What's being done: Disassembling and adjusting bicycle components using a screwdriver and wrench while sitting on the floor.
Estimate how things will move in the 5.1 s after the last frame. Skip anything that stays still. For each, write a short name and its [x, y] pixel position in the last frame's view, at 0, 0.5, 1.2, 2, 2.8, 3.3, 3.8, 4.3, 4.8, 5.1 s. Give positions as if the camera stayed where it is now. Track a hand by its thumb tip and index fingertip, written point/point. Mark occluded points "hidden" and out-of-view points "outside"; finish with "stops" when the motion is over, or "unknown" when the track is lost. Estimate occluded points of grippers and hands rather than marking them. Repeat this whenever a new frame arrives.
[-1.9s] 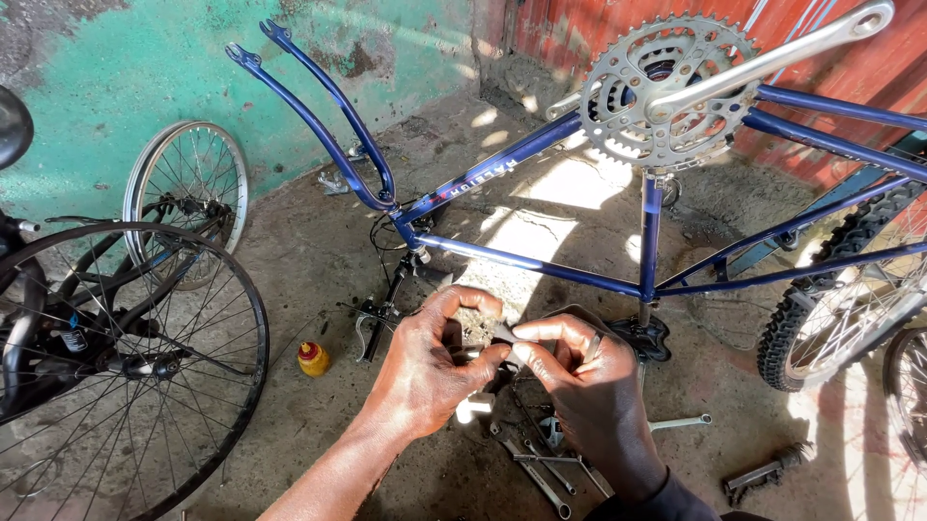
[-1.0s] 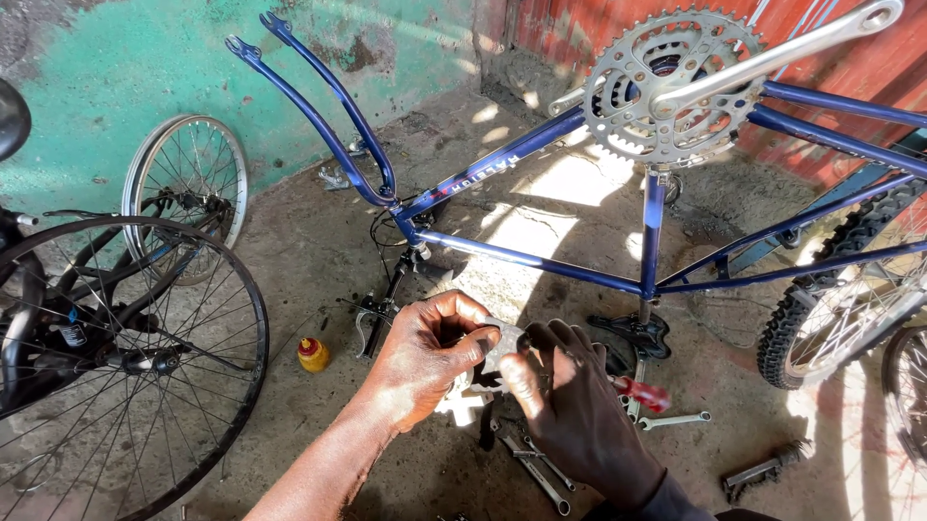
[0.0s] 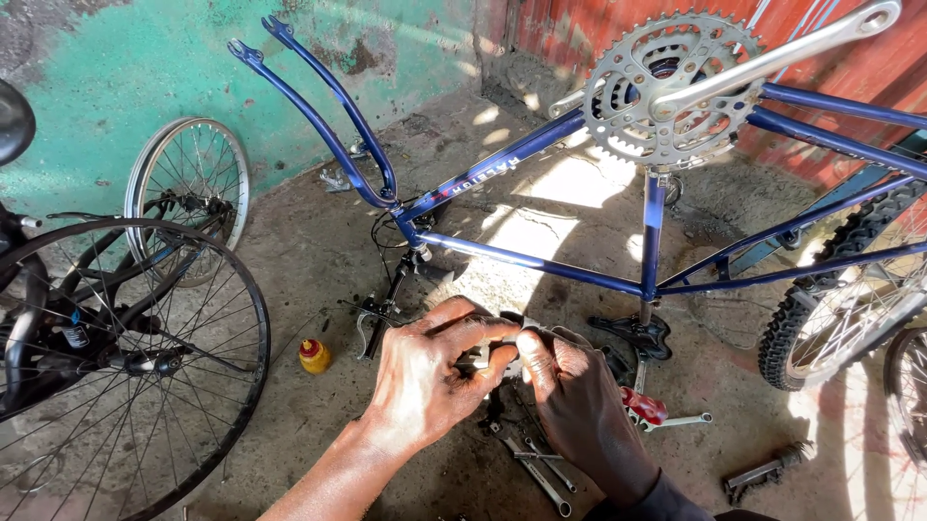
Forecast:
silver metal bicycle pedal: [475, 368] [474, 385] [442, 373] [452, 350] [444, 347] [448, 356] [447, 357] [441, 370] [443, 374] [447, 377]
red-handled screwdriver: [601, 388] [592, 391] [530, 404] [537, 367] [542, 359] [556, 355] [564, 349] [564, 347] [566, 347] [582, 347]
ragged grey strip of emery cloth: [508, 336] [509, 348] [477, 354] [470, 318] [470, 314] [461, 280] [446, 271] [446, 281] [458, 288] [471, 291]
left hand: [504, 354]/[515, 336] [510, 355]/[510, 345] [462, 318]/[465, 300] [448, 278]/[454, 290] [447, 283]/[456, 286] [467, 304]/[465, 277] [446, 279]/[472, 305] [404, 263]/[458, 267] [443, 280]/[445, 288] [463, 292]/[470, 301]
right hand: [529, 343]/[532, 376] [524, 360]/[532, 354] [515, 354]/[489, 409] [504, 371]/[490, 307] [521, 353]/[496, 326] [532, 348]/[511, 313] [538, 348]/[514, 311] [540, 349]/[518, 311] [545, 356]/[518, 314] [554, 352]/[527, 315]

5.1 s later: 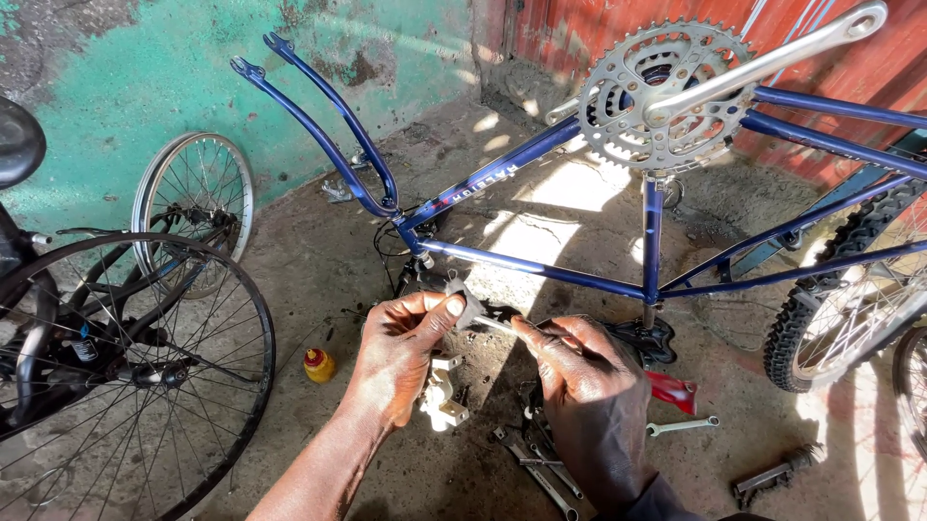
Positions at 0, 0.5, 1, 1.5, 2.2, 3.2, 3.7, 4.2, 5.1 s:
silver metal bicycle pedal: [442, 391] [441, 407] [430, 394] [452, 409] [454, 403] [457, 401] [447, 407] [442, 407] [448, 418]
red-handled screwdriver: [577, 359] [550, 405] [536, 394] [570, 404] [587, 399] [562, 399] [573, 399] [545, 380] [559, 370]
ragged grey strip of emery cloth: [465, 304] [483, 336] [471, 345] [502, 352] [508, 340] [492, 333] [491, 337] [491, 344] [507, 339]
left hand: [457, 305]/[463, 314] [483, 336]/[480, 343] [466, 339]/[469, 333] [489, 360]/[501, 356] [491, 347]/[495, 346] [485, 337]/[489, 337] [484, 339]/[490, 331] [484, 357]/[482, 348] [493, 346]/[498, 346]
right hand: [548, 364]/[521, 327] [506, 378]/[506, 394] [523, 346]/[506, 379] [502, 373]/[488, 367] [504, 362]/[512, 350] [501, 358]/[493, 365] [512, 363]/[507, 355] [501, 374]/[513, 340] [525, 357]/[526, 355]

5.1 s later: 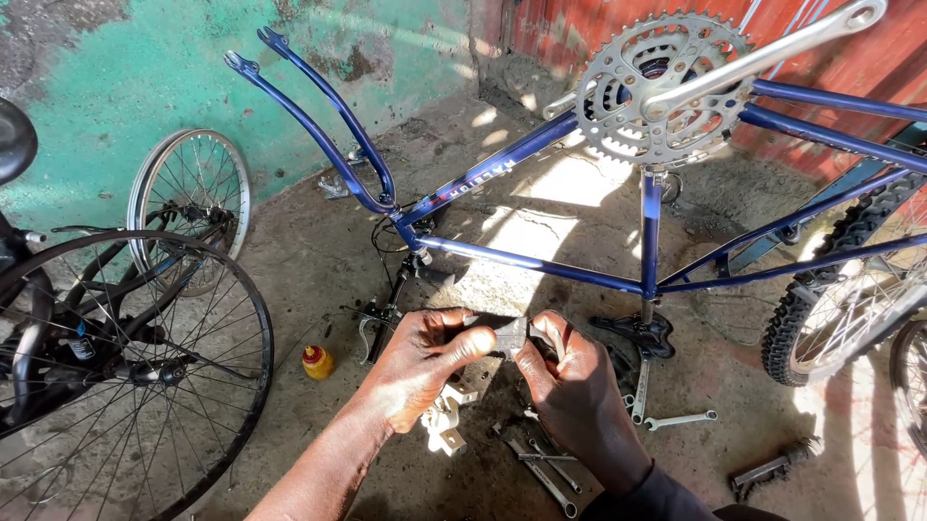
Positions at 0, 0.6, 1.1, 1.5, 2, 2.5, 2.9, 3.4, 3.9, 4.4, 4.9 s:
silver metal bicycle pedal: [446, 414] [426, 401] [429, 415] [436, 415] [441, 411] [424, 409] [438, 409] [457, 398] [449, 409] [463, 407] [460, 404]
red-handled screwdriver: [558, 365] [572, 386] [582, 401] [557, 397] [564, 387] [555, 370] [559, 375] [559, 385] [577, 399] [570, 396] [573, 389]
ragged grey strip of emery cloth: [505, 334] [473, 332] [466, 343] [470, 354] [490, 355] [486, 335] [496, 354] [501, 361] [505, 349] [504, 338] [511, 355]
left hand: [491, 341]/[496, 342] [458, 331]/[464, 330] [462, 353]/[468, 357] [463, 371]/[491, 361] [460, 313]/[487, 351] [460, 330]/[474, 318] [480, 342]/[485, 332] [492, 355]/[500, 344] [490, 344]/[498, 329] [496, 345]/[503, 335] [493, 338]/[503, 332]
right hand: [523, 353]/[524, 350] [593, 311]/[558, 315] [511, 365]/[501, 362] [504, 372]/[498, 350] [516, 359]/[519, 384] [521, 356]/[513, 371] [512, 359]/[515, 389] [508, 377]/[511, 379] [512, 357]/[523, 389] [506, 361]/[507, 338] [500, 359]/[502, 353]

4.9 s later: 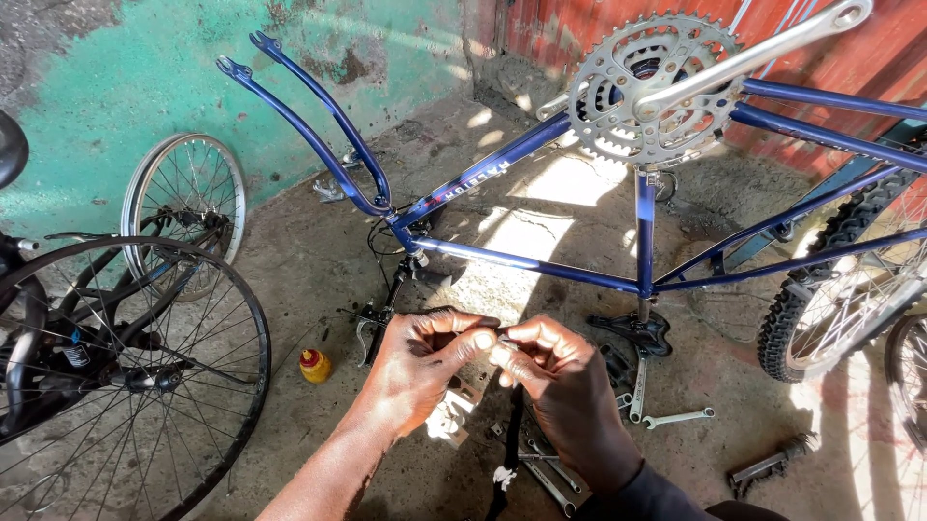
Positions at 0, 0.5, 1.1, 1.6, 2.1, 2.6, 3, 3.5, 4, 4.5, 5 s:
silver metal bicycle pedal: [456, 404] [459, 408] [443, 409] [409, 342] [432, 336] [424, 335] [434, 332] [467, 340] [472, 320] [369, 274] [324, 300]
red-handled screwdriver: [569, 388] [579, 404] [583, 402] [574, 415] [574, 414] [576, 417] [583, 416] [590, 417] [553, 392] [498, 377] [450, 383]
ragged grey strip of emery cloth: [507, 355] [502, 344] [500, 350] [461, 376] [460, 369] [466, 370] [470, 365] [482, 350] [502, 356] [431, 319] [356, 347]
left hand: [488, 338]/[498, 332] [488, 346]/[495, 343] [481, 343]/[485, 324] [367, 266]/[409, 275] [378, 275]/[425, 306] [375, 289]/[424, 307] [373, 286]/[424, 293] [430, 295]/[456, 321] [500, 344]/[467, 301] [401, 291]/[364, 269] [327, 240]/[321, 301]
right hand: [496, 359]/[498, 353] [509, 372]/[508, 339] [503, 356]/[496, 350] [482, 387]/[480, 372] [484, 378]/[477, 365] [488, 379]/[488, 369] [494, 374]/[487, 365] [504, 361]/[497, 343] [500, 377]/[498, 329] [489, 407]/[479, 343] [487, 412]/[452, 370]

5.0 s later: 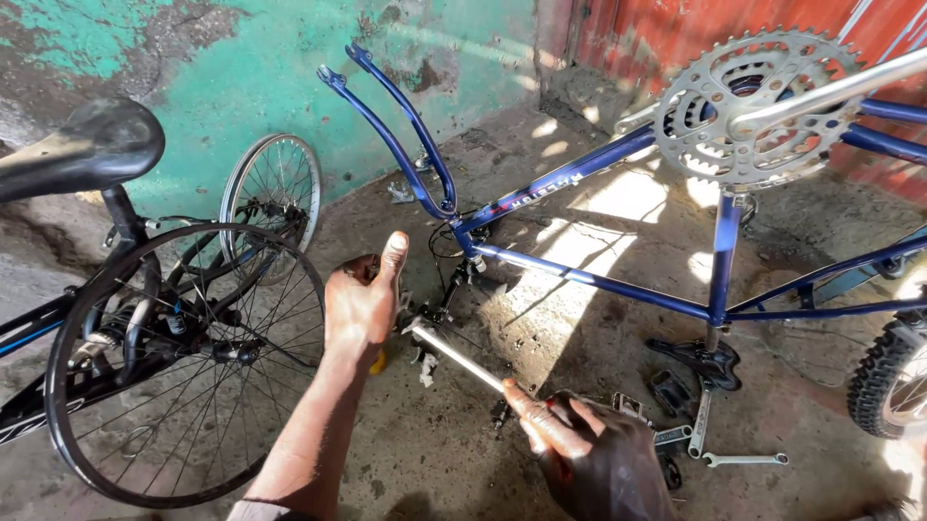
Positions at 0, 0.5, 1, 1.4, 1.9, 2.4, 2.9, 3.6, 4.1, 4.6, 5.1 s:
silver metal bicycle pedal: [394, 297] [398, 293] [409, 296] [393, 284] [403, 290] [398, 299] [413, 262] [407, 287] [412, 288] [406, 288] [397, 285]
red-handled screwdriver: [510, 391] [500, 435] [502, 424] [515, 397] [513, 411] [484, 428] [520, 388] [509, 422] [497, 424] [494, 427] [497, 435]
ragged grey strip of emery cloth: [422, 344] [424, 330] [448, 359] [443, 372] [437, 373] [429, 378] [457, 356] [453, 380] [437, 329] [424, 330] [439, 387]
left hand: [402, 240]/[391, 297] [353, 242]/[384, 281] [375, 237]/[384, 274] [349, 235]/[373, 272] [380, 226]/[387, 284] [340, 235]/[359, 278] [367, 225]/[410, 200] [360, 216]/[406, 265] [343, 225]/[372, 272] [368, 221]/[393, 263] [352, 220]/[380, 257]
right hand: [545, 424]/[514, 378] [519, 466]/[505, 442] [520, 447]/[500, 418] [520, 439]/[501, 382] [531, 441]/[501, 396] [516, 462]/[467, 425] [535, 429]/[520, 378] [521, 456]/[508, 410] [520, 452]/[479, 429] [500, 460]/[492, 408] [505, 470]/[499, 425]

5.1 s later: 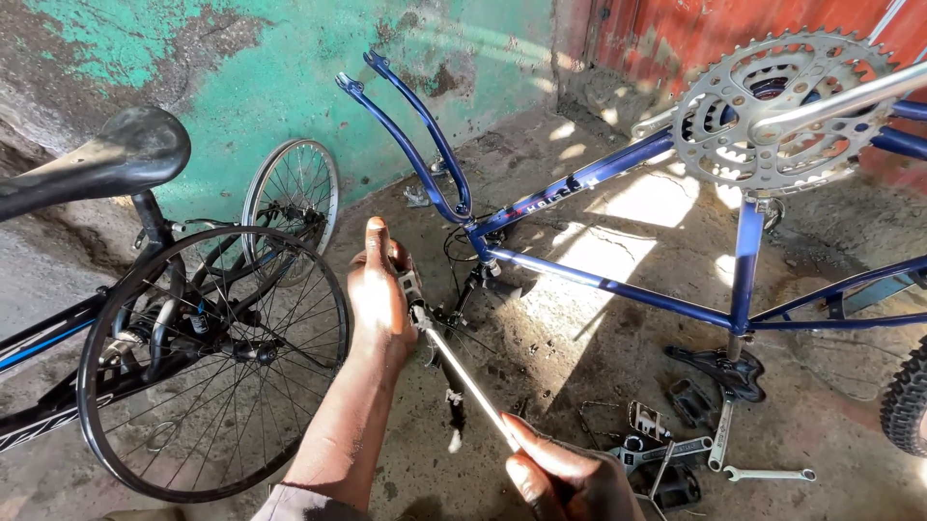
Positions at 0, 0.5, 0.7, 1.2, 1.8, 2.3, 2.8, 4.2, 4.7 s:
silver metal bicycle pedal: [410, 287] [425, 286] [406, 273] [436, 308] [450, 290] [442, 304] [447, 297] [452, 317] [488, 218]
red-handled screwdriver: [508, 437] [526, 415] [543, 400] [513, 423] [523, 434] [544, 399] [515, 427] [530, 420] [558, 375]
ragged grey strip of emery cloth: [450, 388] [441, 322] [466, 370] [466, 370] [471, 367] [496, 378] [481, 383] [498, 396] [507, 284]
left hand: [366, 222]/[393, 259] [408, 223]/[418, 272] [435, 243]/[409, 296] [452, 273]/[431, 318] [433, 247]/[445, 283] [470, 272]/[429, 326] [462, 264]/[457, 310] [465, 293]/[469, 305] [527, 338]/[559, 326]
right hand: [516, 473]/[510, 428] [540, 443]/[520, 399] [562, 416]/[533, 384] [527, 453]/[503, 408] [555, 452]/[488, 427] [566, 419]/[530, 374] [529, 458]/[498, 397] [542, 442]/[539, 450] [571, 412]/[543, 362]

